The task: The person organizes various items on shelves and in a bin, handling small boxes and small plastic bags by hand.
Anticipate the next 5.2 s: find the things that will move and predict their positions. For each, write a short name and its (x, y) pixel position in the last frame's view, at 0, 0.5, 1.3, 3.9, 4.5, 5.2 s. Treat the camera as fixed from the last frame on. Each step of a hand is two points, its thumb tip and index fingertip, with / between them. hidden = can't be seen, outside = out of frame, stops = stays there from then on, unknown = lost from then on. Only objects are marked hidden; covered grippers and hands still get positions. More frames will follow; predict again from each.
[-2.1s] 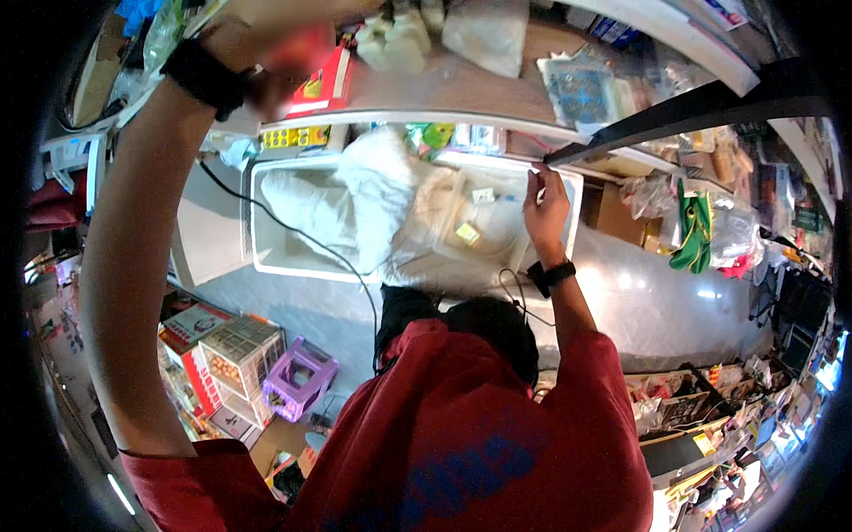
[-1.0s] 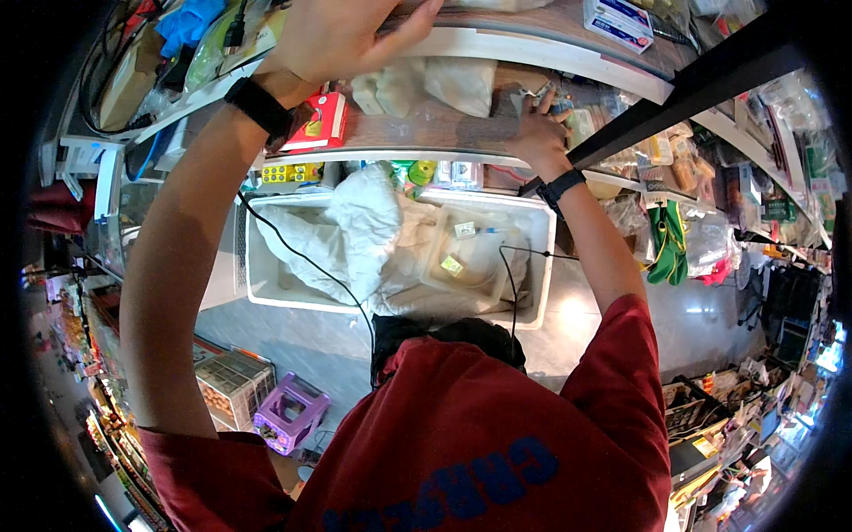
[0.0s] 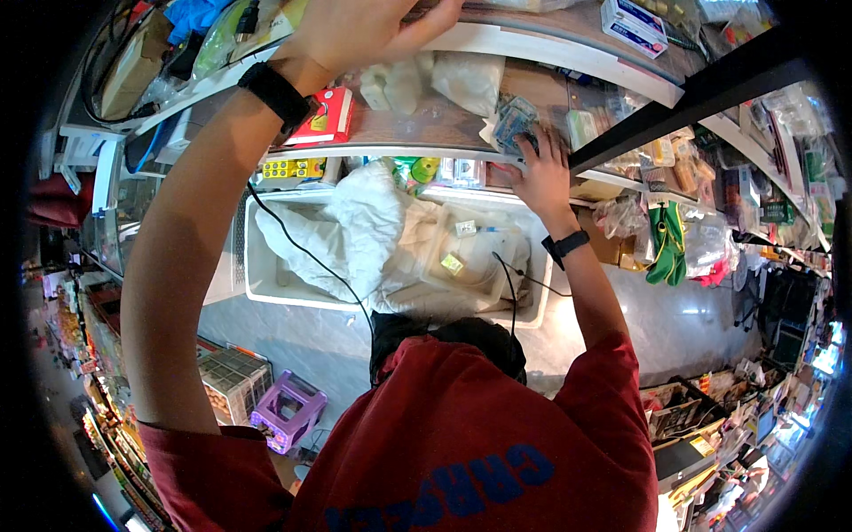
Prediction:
blue-patterned small plastic bag: (513, 126) (513, 125) hidden (482, 240) stops
small brown box: hidden hidden hidden hidden (518, 97) (525, 120)
right hand: (512, 167)/(522, 135) (507, 150)/(527, 122) (536, 195)/(538, 177) (496, 233)/(496, 223) (505, 112)/(520, 93) (535, 139)/(530, 98)

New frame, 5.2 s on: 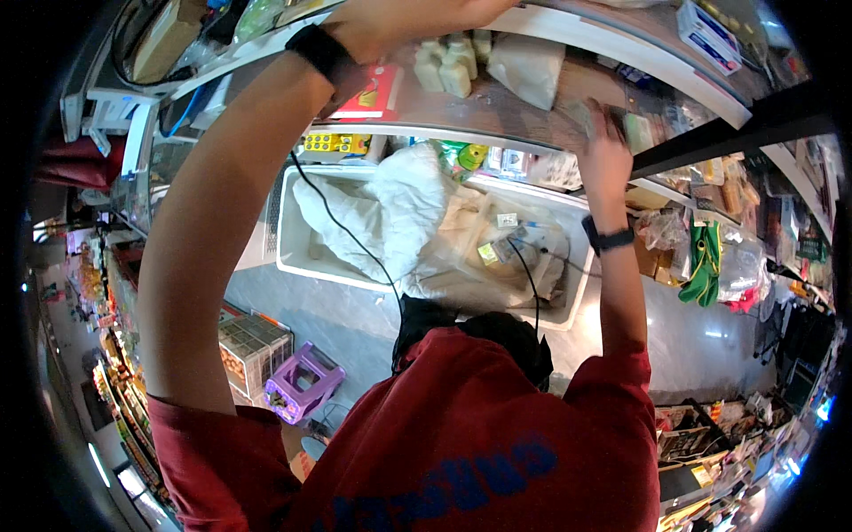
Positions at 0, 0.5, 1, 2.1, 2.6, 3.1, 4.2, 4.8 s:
handwritten starburst price sign: (585, 142) (585, 142) (585, 142) (493, 244) (485, 292) (435, 354) (589, 127) (590, 142)
small brown box: (583, 117) (537, 244) (512, 254) (522, 255) (522, 255) (522, 255) (522, 255) hidden
right hand: (590, 138)/(589, 95) (540, 254)/(530, 235) (514, 260)/(515, 256) (494, 261)/(494, 263) (505, 323)/(498, 319) (508, 338)/(507, 339) (597, 164)/(598, 151) (563, 112)/(572, 105)

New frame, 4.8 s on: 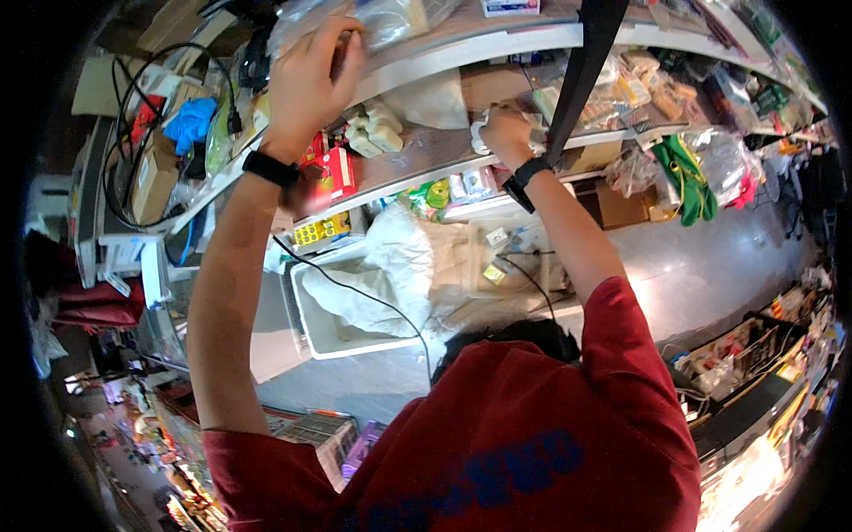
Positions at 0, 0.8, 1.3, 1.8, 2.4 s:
handwritten starburst price sign: (506, 134) (538, 124) stops
left hand: (357, 36)/(360, 25) (343, 37)/(347, 26) (335, 38)/(336, 27) (324, 40)/(320, 33) (342, 42)/(340, 31)
right hand: (488, 121)/(493, 112) (421, 38)/(443, 14) (421, 27)/(447, 5) (422, 34)/(438, 13) (427, 34)/(436, 18)

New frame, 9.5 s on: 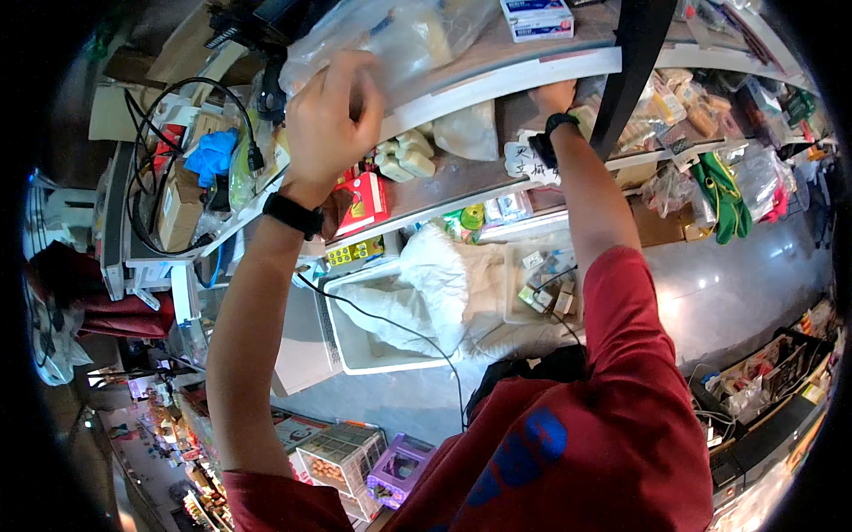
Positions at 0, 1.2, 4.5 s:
right hand: (519, 76)/(556, 52) (506, 74)/(538, 44) (562, 295)/(570, 277)

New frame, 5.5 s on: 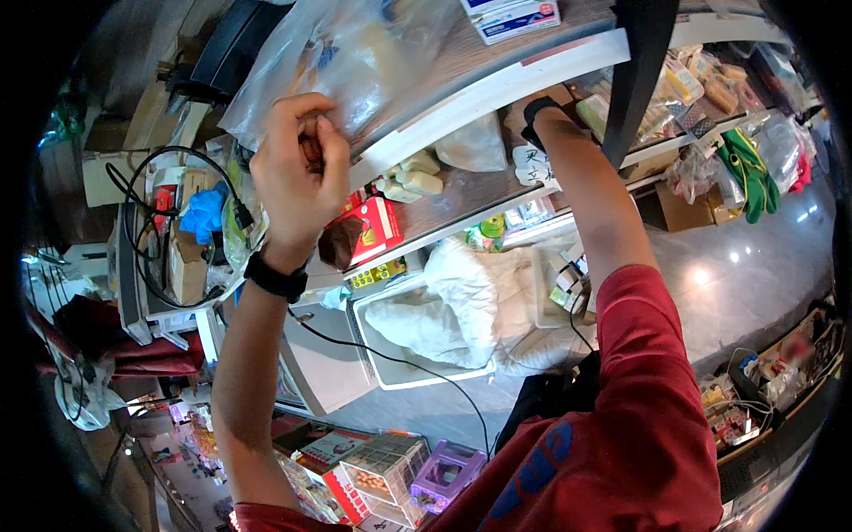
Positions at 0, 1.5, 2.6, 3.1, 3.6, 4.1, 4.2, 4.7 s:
small translucent packet: hidden hidden hidden hidden hidden (562, 355) (573, 369) (571, 458)
left hand: (326, 120)/(325, 102) (329, 117)/(333, 102) (332, 126)/(330, 107) (327, 123)/(330, 104) (328, 114)/(329, 102) (308, 155)/(298, 141) (320, 206)/(305, 191) (553, 493)/(583, 406)
right hand: (493, 70)/(497, 53) (530, 168)/(528, 165) (513, 62)/(519, 59) (518, 63)/(523, 60) (513, 96)/(516, 92) (567, 349)/(569, 345) (580, 364)/(581, 361) (582, 458)/(588, 450)

